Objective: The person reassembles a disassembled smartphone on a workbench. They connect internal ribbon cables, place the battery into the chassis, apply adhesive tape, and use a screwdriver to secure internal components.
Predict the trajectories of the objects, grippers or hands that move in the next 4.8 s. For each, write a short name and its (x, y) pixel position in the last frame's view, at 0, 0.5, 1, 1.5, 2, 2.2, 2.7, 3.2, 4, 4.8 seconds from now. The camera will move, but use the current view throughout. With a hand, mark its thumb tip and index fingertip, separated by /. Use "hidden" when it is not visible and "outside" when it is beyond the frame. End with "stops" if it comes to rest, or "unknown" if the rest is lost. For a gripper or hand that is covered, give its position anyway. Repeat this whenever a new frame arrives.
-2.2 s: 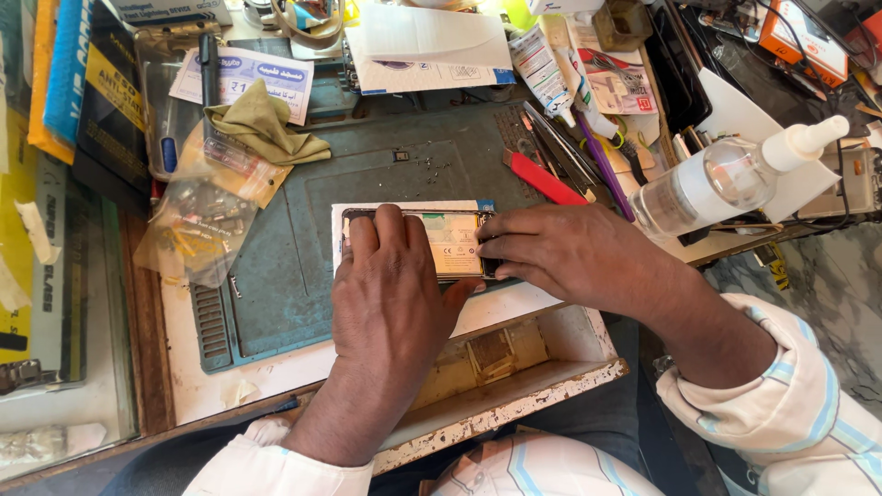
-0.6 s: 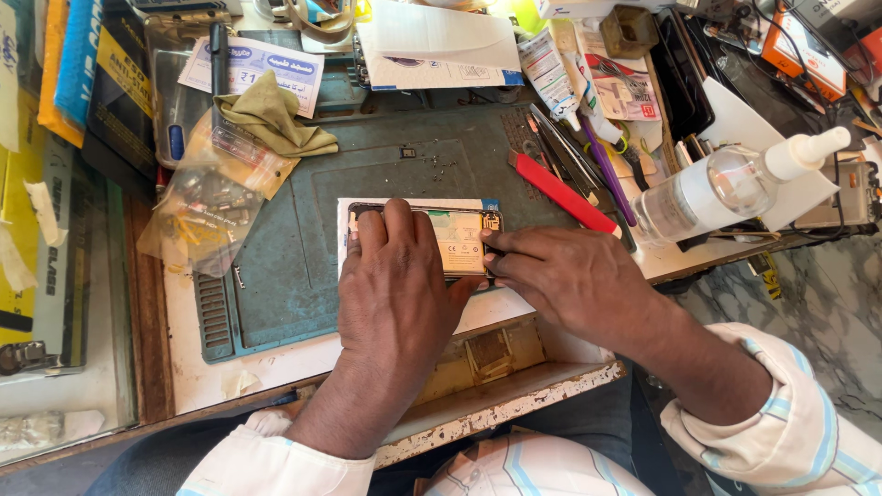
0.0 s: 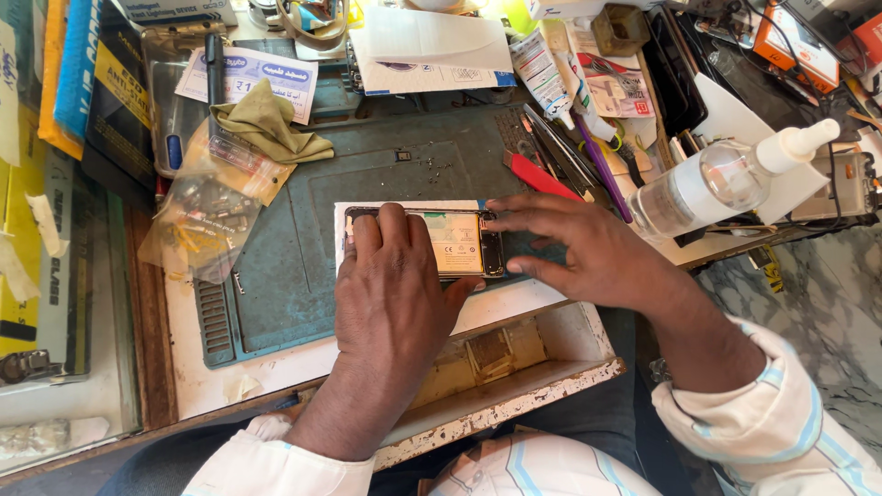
right hand: (510, 270)/(490, 227) (497, 273)/(500, 258) (493, 274)/(495, 255) (490, 278)/(501, 238) (495, 272)/(500, 239) (493, 271)/(499, 241) (499, 274)/(499, 252) (521, 277)/(500, 254) (530, 263)/(495, 251) (518, 264)/(497, 255)

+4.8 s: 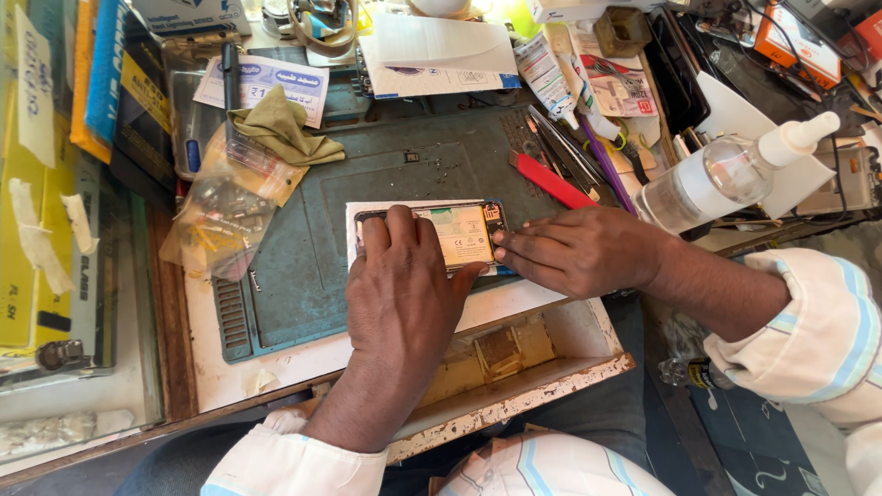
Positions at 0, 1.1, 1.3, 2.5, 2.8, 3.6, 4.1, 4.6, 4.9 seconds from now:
small black phone speaker cover: (498, 237) (499, 239) (500, 240) (535, 221) (552, 222) (589, 206) (579, 211) (530, 212) (511, 214)
left hand: (483, 271)/(420, 250) (481, 274)/(421, 249) (481, 275)/(419, 251) (481, 272)/(414, 244) (461, 268)/(409, 228) (458, 272)/(435, 185) (444, 267)/(403, 196) (447, 271)/(398, 215) (467, 255)/(424, 187)
right hand: (524, 258)/(502, 249) (506, 271)/(497, 204) (508, 281)/(501, 203) (541, 225)/(551, 194) (564, 215)/(548, 179) (602, 209)/(578, 164) (595, 211)/(568, 169) (537, 208)/(535, 193) (522, 212)/(520, 199)

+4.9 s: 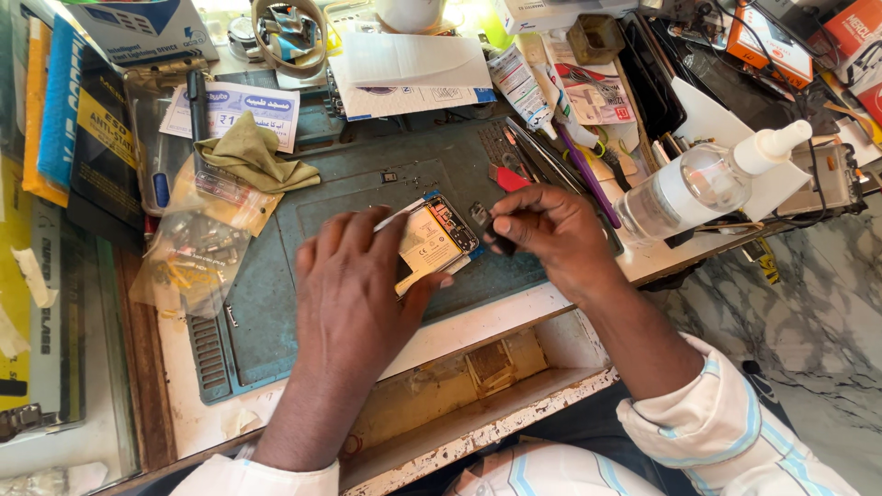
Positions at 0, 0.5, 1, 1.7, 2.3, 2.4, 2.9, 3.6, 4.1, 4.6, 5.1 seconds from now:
small black phone speaker cover: (492, 229) (465, 270) (455, 237) (455, 225) (460, 227) (461, 228) (460, 228) (453, 231) (455, 226) stops
left hand: (446, 276)/(397, 210) (441, 261)/(435, 258) (438, 214)/(440, 198) (438, 256)/(416, 173) (427, 306)/(399, 225) (430, 303)/(401, 215) (439, 286)/(405, 212) (431, 196)/(440, 171) (415, 205)/(426, 193) (411, 208)/(422, 193) (415, 209)/(429, 198)
right hand: (502, 226)/(500, 213) (486, 292)/(485, 269) (473, 260)/(474, 236) (475, 240)/(483, 230) (478, 242)/(487, 231) (479, 242)/(485, 232) (477, 248)/(483, 238) (473, 242)/(481, 230) (478, 258)/(483, 244) (472, 254)/(471, 239) (471, 258)/(467, 240)

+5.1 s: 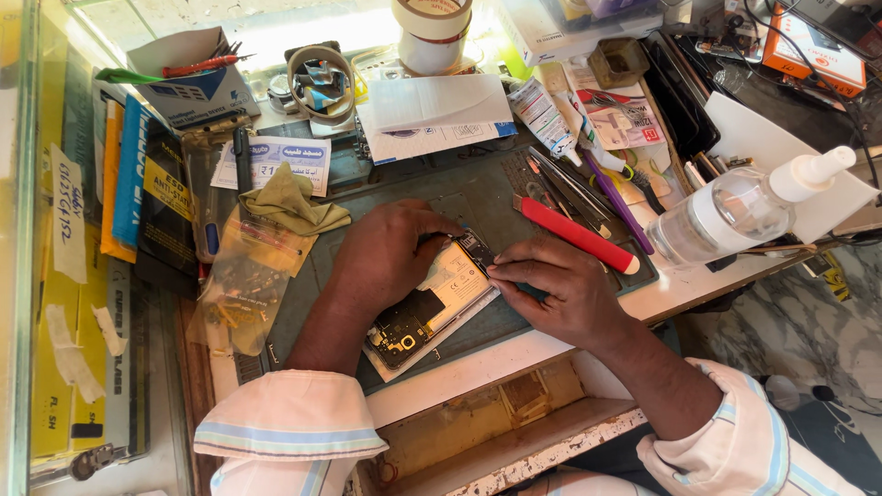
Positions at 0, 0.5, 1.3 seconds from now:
left hand: (445, 242)/(457, 231) (463, 248)/(453, 248) (472, 255)/(458, 243)

